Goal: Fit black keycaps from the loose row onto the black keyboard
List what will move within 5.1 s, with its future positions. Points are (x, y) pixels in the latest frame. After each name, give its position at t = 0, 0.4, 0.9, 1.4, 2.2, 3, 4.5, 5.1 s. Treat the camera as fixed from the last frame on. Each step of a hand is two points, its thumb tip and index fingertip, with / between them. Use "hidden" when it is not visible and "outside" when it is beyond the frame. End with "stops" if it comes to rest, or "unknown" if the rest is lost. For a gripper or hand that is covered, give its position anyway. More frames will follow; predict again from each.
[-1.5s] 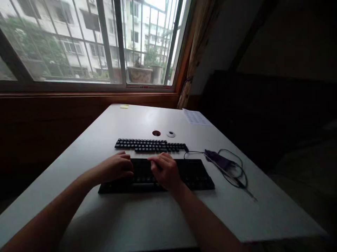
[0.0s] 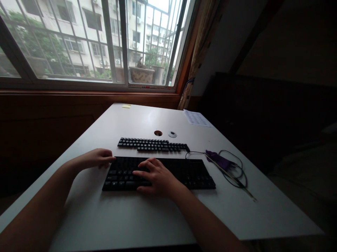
left hand: (117, 160)/(110, 164) (116, 160)/(111, 164) (116, 160)/(111, 163) (116, 160)/(110, 163) (116, 160)/(111, 163) (116, 159)/(111, 161) (116, 158)/(114, 158) (118, 158)/(115, 159)

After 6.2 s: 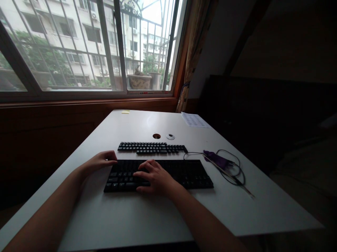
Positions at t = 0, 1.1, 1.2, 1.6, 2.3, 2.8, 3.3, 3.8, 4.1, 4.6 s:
black keycap: (138, 153) (138, 153) (138, 153) (138, 152) (138, 154) (137, 155) (137, 165) (138, 173) stops
left hand: (119, 162)/(116, 162) (136, 151)/(138, 151) (136, 151)/(138, 151) (136, 153)/(138, 153) (136, 154)/(137, 153) (136, 155)/(137, 154) (138, 166)/(137, 166) (138, 174)/(138, 174) stops
right hand: (136, 191)/(134, 175) (152, 163)/(154, 171) (151, 163)/(153, 172) (150, 165)/(154, 174) (150, 165)/(153, 174) (150, 165)/(153, 173) (152, 163)/(155, 172) (152, 163)/(155, 171) (151, 164)/(154, 173) (149, 166)/(152, 174)

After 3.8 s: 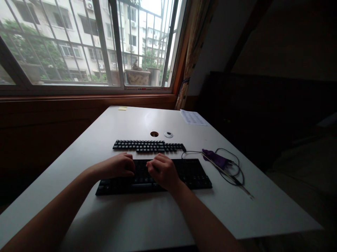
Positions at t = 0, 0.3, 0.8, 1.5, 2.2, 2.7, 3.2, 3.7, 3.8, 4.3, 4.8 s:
left hand: (134, 174)/(134, 174) (133, 174)/(133, 173) (132, 175)/(131, 173) (131, 175)/(132, 175) (131, 176)/(133, 175) (132, 175)/(132, 175) (132, 175)/(133, 176) (133, 175)/(132, 175) (130, 171)/(128, 171) (120, 166)/(113, 164) (111, 163)/(110, 161)
right hand: (148, 163)/(151, 172) (147, 164)/(150, 173) (144, 166)/(148, 174) (144, 167)/(147, 174) (142, 175)/(138, 174) (142, 177)/(135, 176) (142, 177)/(135, 176) (142, 178)/(136, 177) (142, 177)/(135, 176) (137, 181)/(132, 176) (137, 183)/(132, 175)

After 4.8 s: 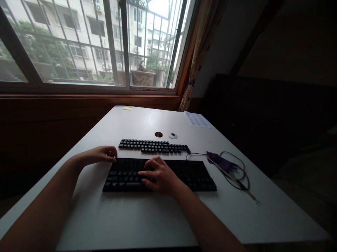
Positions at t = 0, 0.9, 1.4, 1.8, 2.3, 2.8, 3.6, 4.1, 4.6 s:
right hand: (142, 182)/(137, 173) (142, 178)/(138, 173) (142, 178)/(138, 173) (142, 178)/(138, 173) (143, 177)/(138, 174) (148, 168)/(143, 163) (144, 155)/(142, 150) (144, 155)/(142, 151) (144, 156)/(140, 152)

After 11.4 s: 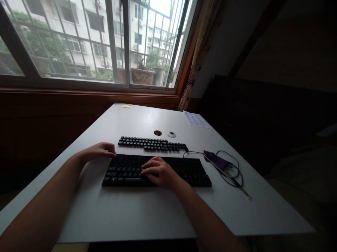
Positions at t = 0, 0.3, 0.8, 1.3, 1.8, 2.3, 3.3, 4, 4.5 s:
left hand: (118, 156)/(113, 156) (117, 156)/(113, 156) (117, 156)/(113, 156) (118, 155)/(111, 156) (118, 155)/(112, 156) (118, 155)/(112, 156) (118, 154)/(113, 156) (117, 154)/(113, 155) (116, 144)/(114, 146)
right hand: (145, 175)/(140, 175) (146, 175)/(141, 175) (146, 166)/(144, 155) (143, 167)/(144, 155) (145, 168)/(142, 161) (144, 173)/(141, 173) (144, 173)/(141, 175) (144, 173)/(142, 175) (147, 169)/(143, 168)

